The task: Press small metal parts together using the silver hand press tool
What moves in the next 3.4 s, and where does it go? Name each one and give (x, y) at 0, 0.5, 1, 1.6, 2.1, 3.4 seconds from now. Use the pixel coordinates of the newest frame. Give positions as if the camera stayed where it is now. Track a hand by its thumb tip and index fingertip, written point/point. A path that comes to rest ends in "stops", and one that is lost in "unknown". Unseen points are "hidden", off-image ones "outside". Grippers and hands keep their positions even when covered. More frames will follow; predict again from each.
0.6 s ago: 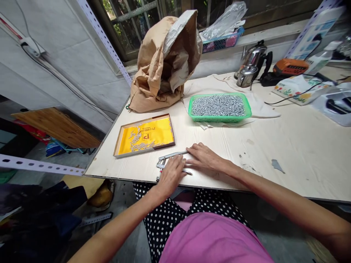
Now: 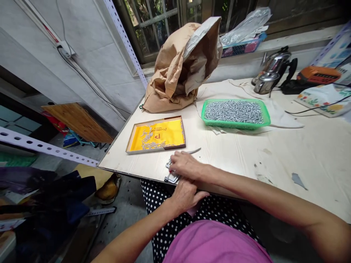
small metal pin: hidden hidden hidden (161, 150) (167, 173) (170, 174)
left hand: (209, 196)/(205, 179) (174, 163)/(177, 158) (153, 143)/(153, 147) (158, 152)/(160, 152) (169, 172)/(167, 174) (175, 177)/(169, 177)
right hand: (175, 169)/(176, 169) (176, 127)/(175, 129) (203, 131)/(201, 131) (187, 175)/(187, 177) (188, 174)/(188, 176) (190, 180)/(187, 152)

